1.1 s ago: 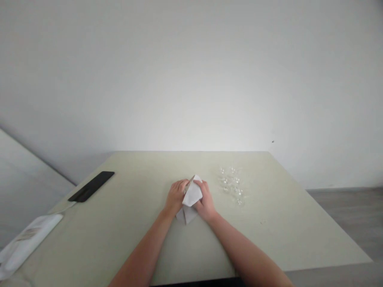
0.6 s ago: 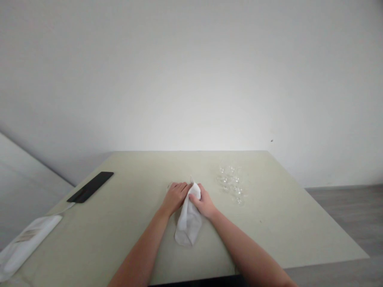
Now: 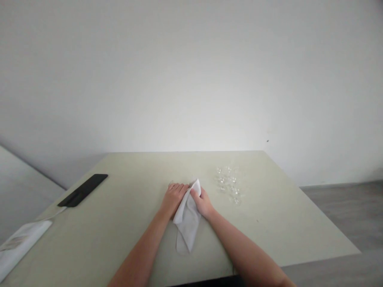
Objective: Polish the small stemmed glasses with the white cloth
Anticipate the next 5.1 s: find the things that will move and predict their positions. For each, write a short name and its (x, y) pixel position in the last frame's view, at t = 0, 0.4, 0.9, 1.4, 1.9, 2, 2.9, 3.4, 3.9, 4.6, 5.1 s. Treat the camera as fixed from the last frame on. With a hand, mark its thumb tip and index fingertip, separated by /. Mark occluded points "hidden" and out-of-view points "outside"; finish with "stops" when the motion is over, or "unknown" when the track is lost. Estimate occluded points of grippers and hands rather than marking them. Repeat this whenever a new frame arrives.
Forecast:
white cloth: (189, 215) (189, 215) (188, 216) (189, 217) (188, 217) (189, 217) (196, 212) (195, 214) (194, 213) (191, 209) (190, 207)
right hand: (192, 191)/(190, 189) (191, 191)/(189, 188) (190, 192)/(188, 189) (190, 192)/(189, 189) (190, 192)/(188, 190) (190, 193)/(188, 190) (199, 183)/(192, 189) (192, 190)/(191, 188) (189, 194)/(191, 188) (188, 195)/(189, 188) (188, 198)/(189, 187)

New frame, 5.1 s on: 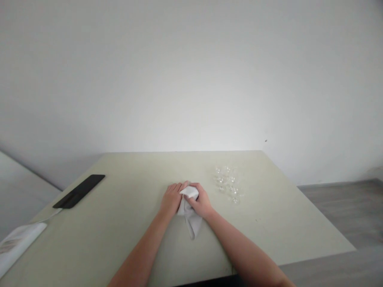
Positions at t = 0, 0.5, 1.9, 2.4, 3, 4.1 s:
white cloth: (190, 207) (191, 209) hidden (193, 224) (193, 224) (192, 210)
small stemmed glass: (183, 190) (183, 190) (187, 198) (187, 198) (187, 197) (182, 187)
left hand: (183, 192)/(188, 183) (184, 192)/(190, 183) (184, 196)/(189, 195) (183, 196)/(189, 194) (184, 195)/(189, 193) (186, 187)/(184, 180)

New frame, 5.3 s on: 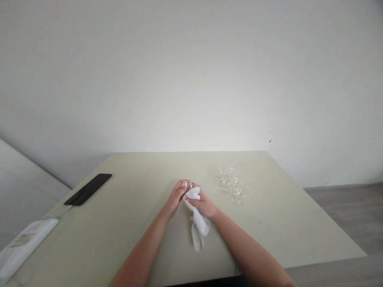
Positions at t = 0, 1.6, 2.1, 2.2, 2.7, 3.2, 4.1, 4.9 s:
white cloth: (197, 217) hidden hidden hidden (189, 219) (191, 217) (189, 211) (190, 207)
small stemmed glass: (188, 186) (214, 187) (225, 192) (226, 192) (228, 194) stops
left hand: (187, 188)/(190, 183) (223, 193)/(217, 179) (232, 196)/(228, 181) unknown

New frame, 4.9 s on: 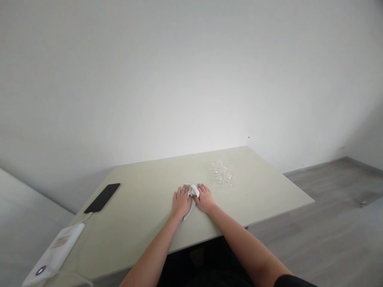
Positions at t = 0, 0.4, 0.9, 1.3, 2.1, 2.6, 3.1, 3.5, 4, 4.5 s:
white cloth: (192, 195) (192, 189) (191, 188) (192, 188) (196, 187) (198, 186) (198, 185) (198, 187) (196, 190) hidden
left hand: (189, 195)/(189, 187) (191, 191)/(189, 183) (189, 189)/(189, 181) (189, 189)/(190, 179) (199, 198)/(198, 181) (200, 199)/(200, 180) (200, 196)/(200, 180) (197, 188)/(200, 179) (220, 158)/(224, 153) (215, 160)/(217, 160)
right hand: (194, 195)/(195, 190) (192, 197)/(194, 184) (191, 195)/(194, 182) (192, 194)/(193, 184) (192, 200)/(193, 186) (192, 199)/(193, 184) (192, 197)/(194, 184) (197, 191)/(195, 188) (198, 191)/(196, 190) unknown

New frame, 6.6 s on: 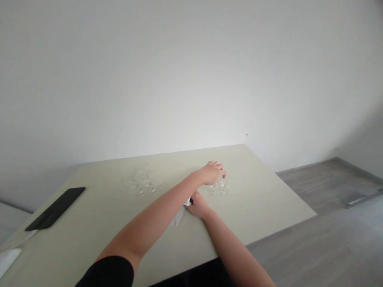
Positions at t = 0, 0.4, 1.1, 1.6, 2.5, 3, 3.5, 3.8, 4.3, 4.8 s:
bunch of small stemmed glasses: (218, 185) (213, 180) (135, 206) (133, 204) (131, 205) (131, 205) (132, 206) (131, 208) (121, 213) (121, 213)
small stemmed glass: hidden hidden hidden hidden hidden hidden (127, 207) (127, 208) (119, 220) (134, 217)
left hand: (218, 180)/(223, 179) (214, 176)/(216, 178) (131, 204)/(131, 204) (130, 202)/(130, 196) (133, 200)/(125, 191) (130, 201)/(127, 199) (135, 200)/(132, 202) (136, 200)/(133, 200) (127, 215)/(129, 208) (141, 214)/(142, 203)

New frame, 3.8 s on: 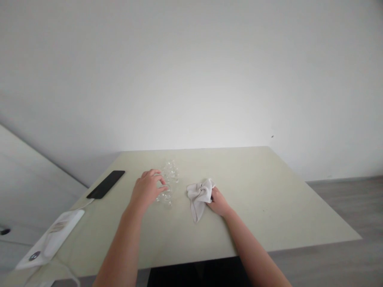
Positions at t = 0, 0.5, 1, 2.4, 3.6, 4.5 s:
white cloth: (200, 196) (200, 196) (202, 196) hidden (220, 209) (216, 218)
small stemmed glass: (159, 192) (154, 200) (165, 200) (213, 226) (212, 204) (206, 201)
left hand: (166, 186)/(163, 186) (160, 198)/(161, 192) (170, 199)/(172, 190) (217, 234)/(216, 218) (204, 205)/(207, 200) (205, 206)/(208, 201)

